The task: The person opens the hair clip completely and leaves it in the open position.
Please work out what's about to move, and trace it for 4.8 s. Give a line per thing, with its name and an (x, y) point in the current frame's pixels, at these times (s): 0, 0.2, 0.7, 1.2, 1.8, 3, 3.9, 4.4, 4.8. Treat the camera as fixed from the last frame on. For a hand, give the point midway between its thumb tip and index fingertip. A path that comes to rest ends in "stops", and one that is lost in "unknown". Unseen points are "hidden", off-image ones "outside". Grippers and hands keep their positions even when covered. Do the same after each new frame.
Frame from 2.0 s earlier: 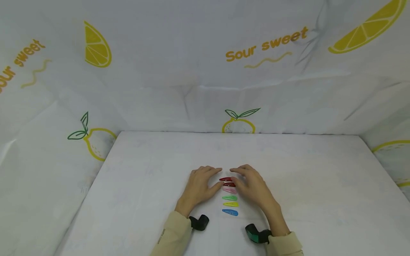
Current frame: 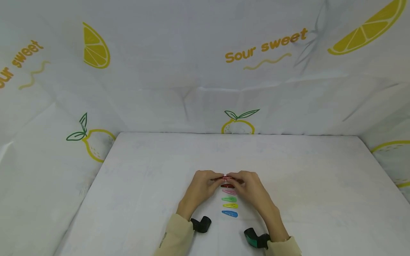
red hair clip: (226, 178) (226, 179) (225, 182) (225, 182) (225, 181) (226, 183) (250, 184) stops
left hand: (230, 180) (231, 181) (230, 184) (230, 185) (230, 185) (229, 186) (253, 188) (256, 184) (255, 182)
right hand: (231, 180) (231, 182) (231, 186) (230, 185) (230, 185) (231, 185) (257, 188) (260, 185) (259, 184)

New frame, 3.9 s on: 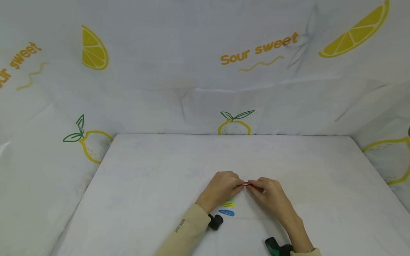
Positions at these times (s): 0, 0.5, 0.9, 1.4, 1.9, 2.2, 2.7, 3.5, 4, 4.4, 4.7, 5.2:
left hand: (249, 187) (252, 183) (251, 182) (248, 182) (233, 181) (228, 182) stops
right hand: (253, 187) (255, 184) (255, 183) (255, 183) (249, 183) (239, 185) (234, 188) (231, 187) (230, 185) stops

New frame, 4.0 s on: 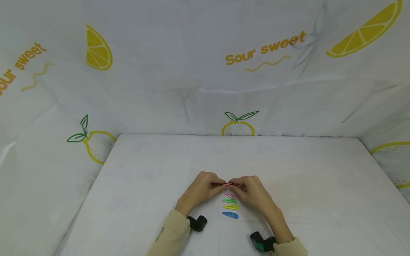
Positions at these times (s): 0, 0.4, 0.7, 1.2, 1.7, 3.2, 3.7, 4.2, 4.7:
red hair clip: (227, 184) (228, 185) (227, 185) (227, 184) (227, 183) (228, 182) (228, 183) (238, 185) (245, 186)
left hand: (232, 187) (231, 188) (231, 189) (231, 187) (231, 186) (233, 185) (233, 186) (242, 188) (249, 190)
right hand: (234, 187) (232, 188) (232, 188) (232, 187) (232, 186) (233, 184) (234, 186) (244, 188) (253, 190)

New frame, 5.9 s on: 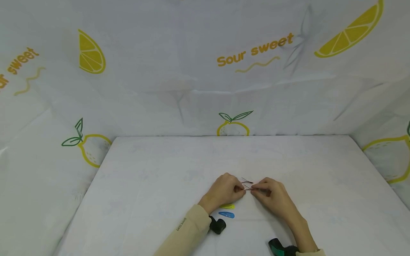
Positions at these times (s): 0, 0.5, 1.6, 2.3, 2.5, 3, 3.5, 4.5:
left hand: (250, 192) (244, 191) (228, 194) (229, 196) (228, 194) (227, 193) (229, 193) (228, 190)
right hand: (257, 192) (257, 192) (235, 195) (231, 195) (231, 195) (231, 194) (231, 194) (227, 191)

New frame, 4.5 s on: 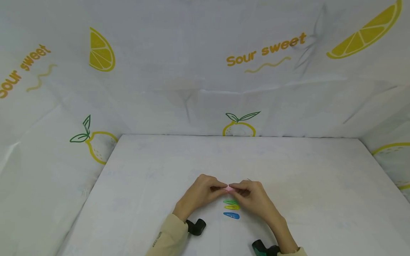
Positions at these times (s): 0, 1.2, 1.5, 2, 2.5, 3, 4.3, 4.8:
pink hair clip: (229, 189) (228, 189) (228, 188) (228, 188) (230, 188) (237, 188) (255, 199) (255, 198)
left hand: (233, 191) (233, 191) (233, 191) (233, 190) (234, 190) (241, 191) (257, 200) (255, 199)
right hand: (233, 192) (232, 191) (233, 190) (233, 190) (236, 190) (246, 192) (264, 203) (264, 202)

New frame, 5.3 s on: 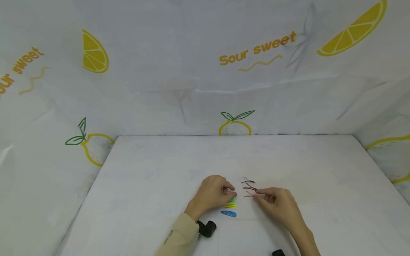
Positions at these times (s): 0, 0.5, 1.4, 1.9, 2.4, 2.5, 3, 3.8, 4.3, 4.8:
green hair clip: (231, 202) (231, 202) (230, 197) (229, 195) (227, 192) stops
left hand: (240, 194) (230, 197) (230, 199) (229, 196) (231, 195) (230, 195) (231, 194) stops
right hand: (260, 197) (244, 200) (233, 199) (233, 197) (232, 195) (231, 196) (231, 195) (231, 193) stops

